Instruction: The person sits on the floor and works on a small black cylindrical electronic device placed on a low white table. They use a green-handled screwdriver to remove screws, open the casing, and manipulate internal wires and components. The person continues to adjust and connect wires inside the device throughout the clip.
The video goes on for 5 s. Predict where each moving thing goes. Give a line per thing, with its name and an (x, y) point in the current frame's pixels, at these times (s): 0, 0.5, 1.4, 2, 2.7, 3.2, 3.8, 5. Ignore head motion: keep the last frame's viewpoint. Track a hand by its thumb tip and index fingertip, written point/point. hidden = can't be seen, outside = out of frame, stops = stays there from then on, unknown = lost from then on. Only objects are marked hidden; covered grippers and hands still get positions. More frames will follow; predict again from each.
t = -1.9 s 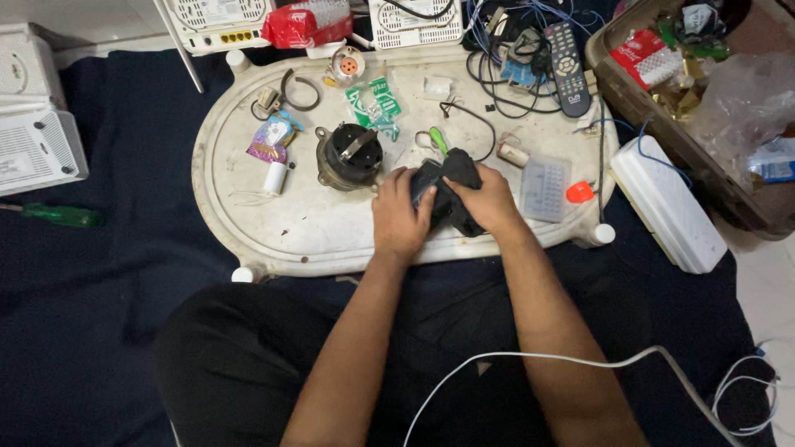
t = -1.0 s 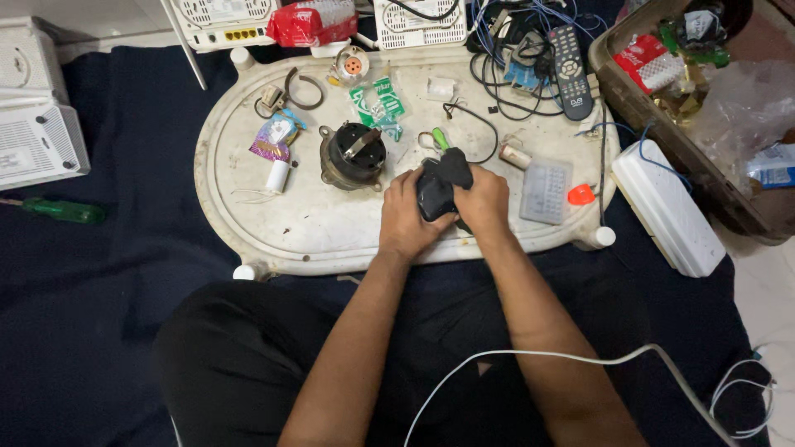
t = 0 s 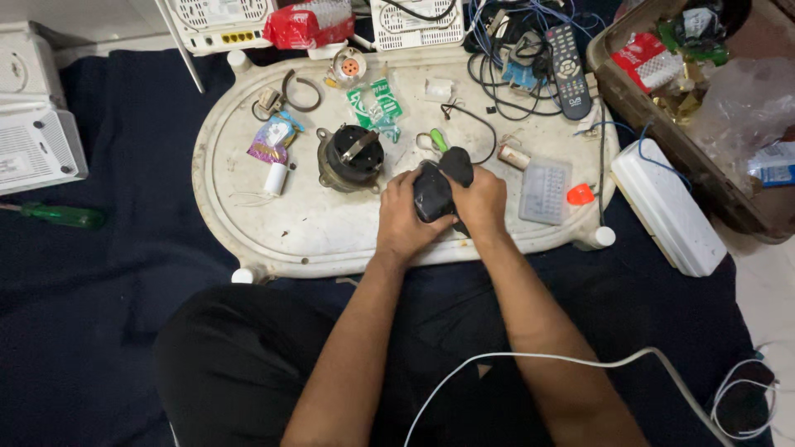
black cloth: (458, 179) (482, 199) (482, 208) (476, 207) (482, 199) (469, 215) (468, 215) (477, 206)
round black motor with metal flange: (350, 158) (350, 158) (350, 158) (350, 158) (335, 142) (315, 153) stops
left hand: (453, 222)/(417, 167) (435, 215)/(406, 165) (432, 206)/(408, 165) (428, 208)/(402, 165) (445, 220)/(399, 158) (427, 208)/(412, 148) (443, 222)/(419, 153) (443, 222)/(411, 157)
right hand: (450, 172)/(458, 172) (421, 202)/(439, 163) (420, 199)/(424, 188) (424, 197)/(430, 190) (440, 185)/(445, 171) (428, 209)/(428, 197) (428, 196)/(431, 184) (452, 172)/(458, 162)

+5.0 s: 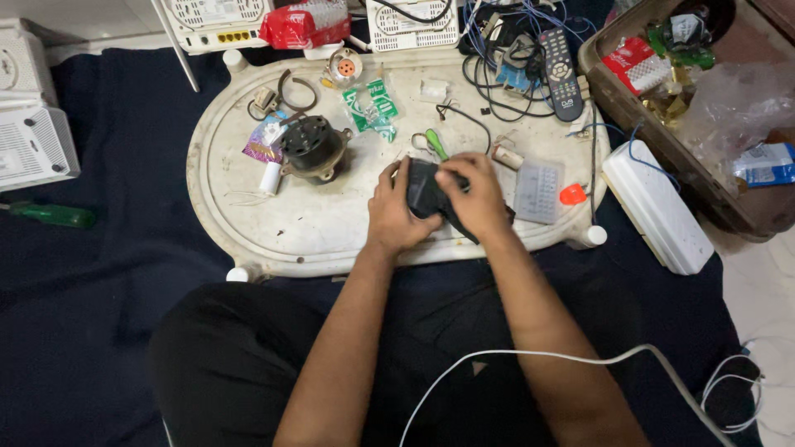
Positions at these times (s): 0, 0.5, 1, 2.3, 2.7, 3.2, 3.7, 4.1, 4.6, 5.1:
black cloth: (470, 206) (466, 206) (474, 213) (465, 207) (465, 199) (485, 188) (465, 206) (462, 199) (470, 198) (465, 206)
left hand: (436, 222)/(404, 158) (439, 217)/(410, 161) (438, 211)/(399, 158) (438, 212)/(408, 161) (437, 216)/(407, 163) (442, 217)/(409, 162) (438, 211)/(410, 160) (440, 207)/(389, 166) (433, 216)/(398, 163) (433, 215)/(392, 165)
right hand: (445, 173)/(450, 163) (439, 173)/(452, 170) (465, 183)/(464, 166) (476, 153)/(472, 160) (437, 176)/(444, 166) (488, 143)/(500, 147) (475, 148)/(466, 164) (442, 167)/(451, 154) (435, 174)/(447, 162) (464, 162)/(480, 158)

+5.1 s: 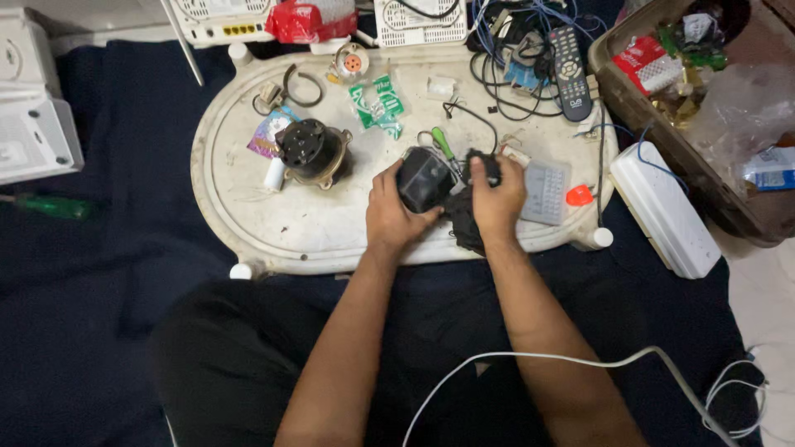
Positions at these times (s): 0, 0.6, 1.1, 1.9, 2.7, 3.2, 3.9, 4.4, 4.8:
black cloth: (470, 206) (483, 207) (465, 212) (482, 219) (477, 220) (467, 212) (463, 212) stops
left hand: (437, 215)/(397, 164) (438, 212)/(402, 163) (436, 218)/(398, 166) (417, 201)/(393, 159) (422, 199)/(394, 159) (443, 221)/(412, 158) (433, 224)/(416, 163) (447, 214)/(401, 166) (441, 205)/(404, 154)
right hand: (470, 162)/(486, 158) (440, 173)/(451, 161) (464, 166)/(473, 162) (406, 208)/(413, 194) (413, 204)/(420, 191) (446, 170)/(459, 162) (440, 167)/(449, 153) (469, 153)/(476, 152) (440, 168)/(452, 161)

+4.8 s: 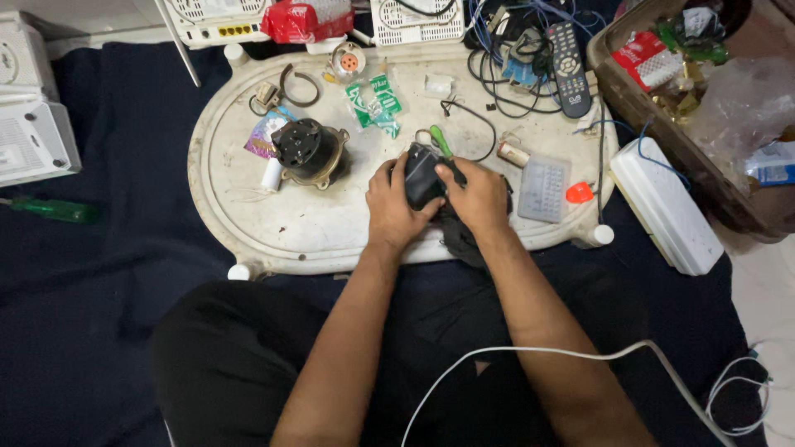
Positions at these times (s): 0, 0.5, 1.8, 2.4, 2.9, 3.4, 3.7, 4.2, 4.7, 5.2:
left hand: (442, 203)/(404, 153) (441, 194)/(407, 155) (443, 201)/(408, 159) (443, 205)/(410, 160) (442, 202)/(407, 159) (443, 200)/(409, 158) (443, 204)/(414, 160) (439, 199)/(403, 157) (429, 190)/(395, 156) (427, 186)/(397, 156)
right hand: (441, 166)/(452, 159) (446, 170)/(453, 160) (440, 162)/(459, 166) (440, 163)/(459, 167) (444, 167)/(458, 165) (452, 178)/(455, 162) (447, 161)/(462, 168) (442, 169)/(453, 168) (440, 172)/(450, 172) (443, 164)/(451, 164)

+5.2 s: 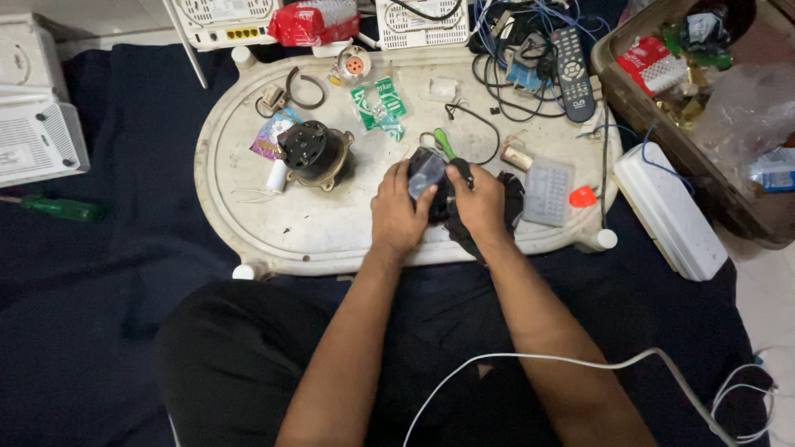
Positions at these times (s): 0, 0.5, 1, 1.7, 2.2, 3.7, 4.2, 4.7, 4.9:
black plastic casing: (427, 179) (430, 180) (424, 177) (422, 178) (422, 178) (411, 170) stops
black cloth: (477, 211) (478, 207) (475, 211) (456, 212) stops
small metal wire clip: hidden hidden hidden hidden hidden hidden (467, 188) (424, 181) (425, 182)
left hand: (432, 189)/(403, 159) (418, 187)/(405, 157) (443, 202)/(408, 156) (430, 213)/(411, 154) (439, 211)/(411, 155) (430, 188)/(386, 154) (430, 183)/(385, 153) (399, 174)/(380, 153) (403, 177)/(385, 153)
right hand: (449, 168)/(457, 168) (473, 164)/(471, 153) (445, 180)/(441, 162) (435, 208)/(424, 196) (438, 194)/(433, 179) (470, 194)/(483, 187) (473, 179)/(467, 164) (436, 193)/(432, 178) (441, 188)/(436, 179)

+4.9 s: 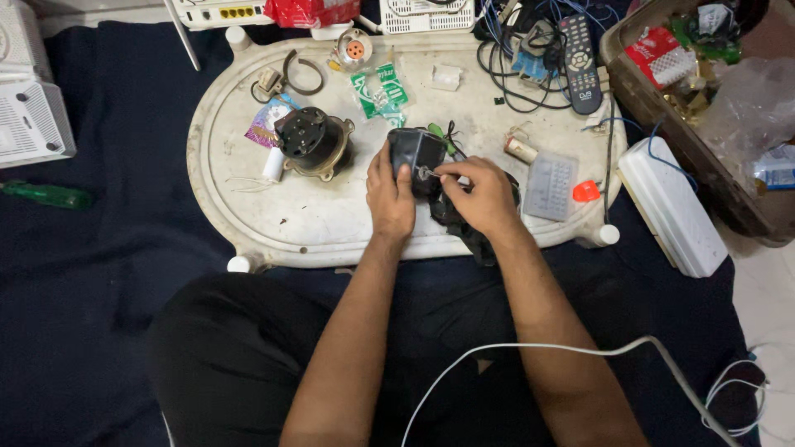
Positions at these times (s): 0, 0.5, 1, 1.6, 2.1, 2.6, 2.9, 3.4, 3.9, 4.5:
small metal wire clip: (429, 173) (435, 175) (437, 176) (446, 174) (436, 173) (432, 173) (432, 173) (431, 174) stops
left hand: (405, 167)/(386, 141) (414, 170)/(393, 142) (420, 169)/(396, 142) (401, 164)/(394, 138) (419, 175)/(415, 152) (427, 181)/(424, 156) (429, 189)/(427, 157) stops

